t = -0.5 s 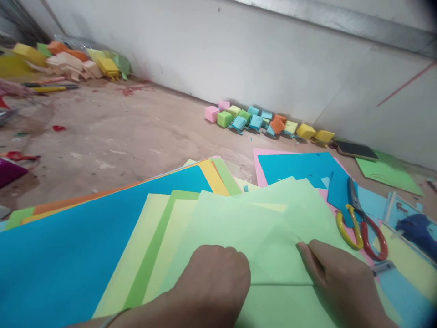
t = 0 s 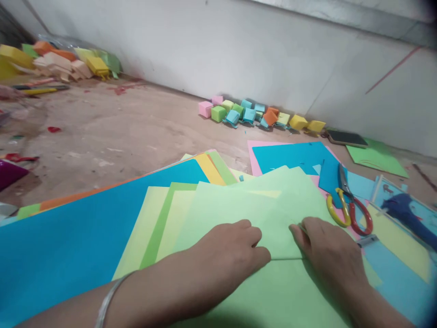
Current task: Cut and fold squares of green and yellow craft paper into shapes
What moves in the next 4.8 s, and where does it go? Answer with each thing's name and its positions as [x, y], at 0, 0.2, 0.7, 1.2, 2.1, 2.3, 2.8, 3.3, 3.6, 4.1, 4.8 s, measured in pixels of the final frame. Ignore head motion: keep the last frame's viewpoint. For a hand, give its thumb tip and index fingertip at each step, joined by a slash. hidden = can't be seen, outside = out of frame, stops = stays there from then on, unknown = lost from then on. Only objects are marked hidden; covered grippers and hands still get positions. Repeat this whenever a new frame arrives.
light green paper folded into a triangle: [270, 232] [274, 233] [280, 226] [272, 231] [271, 229] [271, 230] [278, 225] [284, 226] [287, 231] [291, 234] [288, 231]
slim metal craft knife: [365, 241] [365, 241] [365, 241] [365, 241] [365, 241] [365, 241] [365, 241] [365, 241] [357, 251] outside [427, 286]
left hand: [247, 256]/[254, 268] [240, 262]/[255, 272] [292, 309]/[288, 259] [239, 292]/[236, 278] [267, 289]/[255, 285] [238, 290]/[230, 283] [286, 310]/[276, 253] [278, 306]/[278, 258] [280, 306]/[279, 259] [285, 311]/[283, 262] [288, 313]/[281, 261]
right hand: [293, 226]/[307, 237] [298, 221]/[300, 223] [298, 219]/[297, 221] [297, 219]/[296, 222] [296, 219]/[295, 220] [296, 220]/[296, 221] [317, 224]/[307, 212] [331, 284]/[307, 246] [350, 267]/[328, 239] [392, 284]/[363, 253] [364, 289]/[343, 266]

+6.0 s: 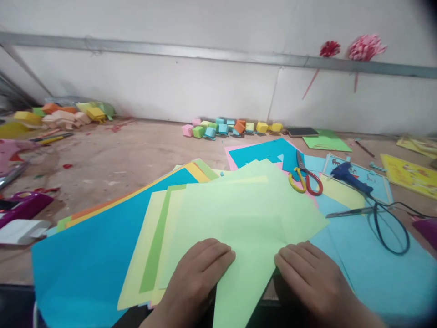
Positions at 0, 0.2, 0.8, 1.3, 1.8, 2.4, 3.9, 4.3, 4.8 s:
light green paper folded into a triangle: [249, 255] [249, 254] [243, 235] [244, 226] [246, 225] [247, 225] [238, 236] [239, 238] [234, 230]
slim metal craft knife: [350, 212] [350, 212] [350, 212] [350, 212] [350, 212] [350, 212] [350, 221] [320, 226] [291, 228]
left hand: [225, 266]/[237, 253] [227, 260]/[236, 259] [222, 241]/[225, 219] [223, 240]/[217, 213] [242, 248]/[253, 241] [228, 266]/[245, 244] [242, 238]/[251, 225] [243, 240]/[256, 236] [243, 232]/[252, 220]
right hand: [290, 266]/[275, 264] [290, 258]/[276, 254] [287, 241]/[278, 245] [283, 237]/[284, 246] [270, 254]/[258, 241] [294, 265]/[279, 246] [370, 219]/[354, 218] [341, 229]/[326, 227] [312, 227]/[303, 231]

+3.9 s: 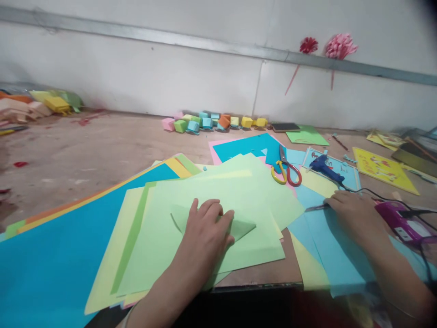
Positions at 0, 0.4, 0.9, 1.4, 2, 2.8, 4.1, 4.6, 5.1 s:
light green paper folded into a triangle: [218, 228] [219, 230] [214, 223] [220, 215] [221, 215] [221, 215] [216, 214] stops
slim metal craft knife: [324, 207] [296, 213] [271, 217] [268, 221] [268, 222] [259, 228] [230, 238] [226, 240] [232, 246]
left hand: [223, 230]/[232, 217] [224, 231]/[236, 226] [224, 223]/[233, 211] [236, 233]/[246, 218] unknown
right hand: [339, 204]/[326, 204] [313, 214]/[301, 213] [288, 214]/[281, 218] [276, 224]/[263, 220] [278, 232]/[263, 223] [270, 239]/[256, 230] [245, 248]/[232, 238] [245, 249]/[230, 240] [261, 251]/[247, 243]

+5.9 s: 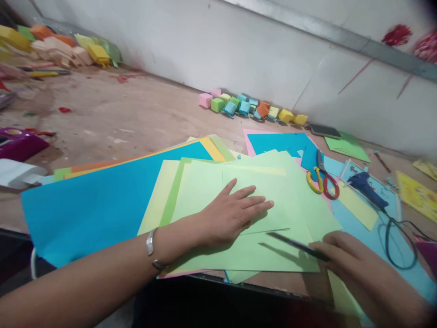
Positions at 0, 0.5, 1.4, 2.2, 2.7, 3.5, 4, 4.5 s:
light green paper folded into a triangle: [249, 210] [251, 213] [231, 209] [227, 209] [244, 211] [313, 232] [230, 232] [221, 227]
light green paper strip: hidden hidden hidden hidden [255, 225] [255, 225] [263, 212] [259, 208]
slim metal craft knife: [299, 246] [320, 211] [256, 232] [234, 234] [321, 210] [368, 220] [407, 240] [407, 240]
left hand: [254, 219]/[274, 205] [247, 216]/[268, 188] [226, 231]/[240, 210] [231, 231]/[240, 210] [231, 209]/[249, 196] [236, 169]/[229, 175] [238, 208]/[237, 189] [227, 207]/[225, 198]
right hand: [333, 260]/[306, 248] [343, 236]/[330, 219] [282, 249]/[261, 230] [257, 258]/[243, 240] [336, 221]/[325, 205] [325, 240]/[342, 269] [278, 208]/[276, 200] [262, 215]/[264, 206]

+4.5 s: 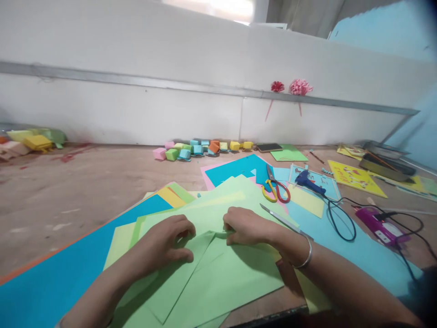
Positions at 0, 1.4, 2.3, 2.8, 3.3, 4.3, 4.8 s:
light green paper folded into a triangle: [174, 278] [168, 268] stops
light green paper strip: [220, 239] [280, 179] stops
pale yellow paper sheet: [224, 200] [219, 201] [224, 194] [230, 194] [240, 193] [221, 241] [215, 226]
large light green paper sheet: [203, 264] [203, 264] [203, 264] [197, 260] [176, 261] [178, 296] [178, 296]
left hand: [191, 252]/[188, 242] [187, 219]/[193, 205] [190, 230]/[189, 208] [184, 225]/[186, 208] [180, 218]/[180, 194] [190, 230]/[197, 197] [185, 218]/[160, 182]
right hand: [228, 245]/[228, 234] [241, 195]/[240, 195] [241, 188]/[238, 181] unknown

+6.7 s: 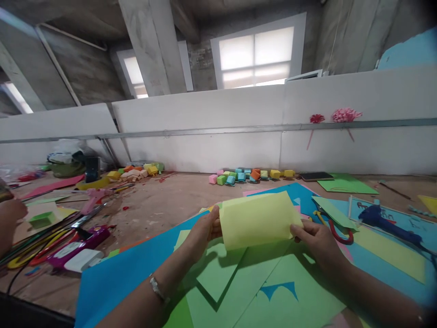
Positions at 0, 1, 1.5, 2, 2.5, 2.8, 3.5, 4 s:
pale yellow paper sheet: [259, 221] [255, 221] [261, 234] [264, 239] [272, 257] [273, 263] [276, 266] [277, 265]
left hand: [224, 206]/[234, 214] [229, 219]/[226, 209] [231, 223]/[231, 218] [234, 230]/[235, 225] [239, 249]/[242, 241] [238, 246]/[242, 243] [235, 251]/[238, 231] [237, 251]/[256, 245]
right hand: [291, 224]/[298, 242] [290, 226]/[294, 236] [294, 218]/[291, 223] unknown

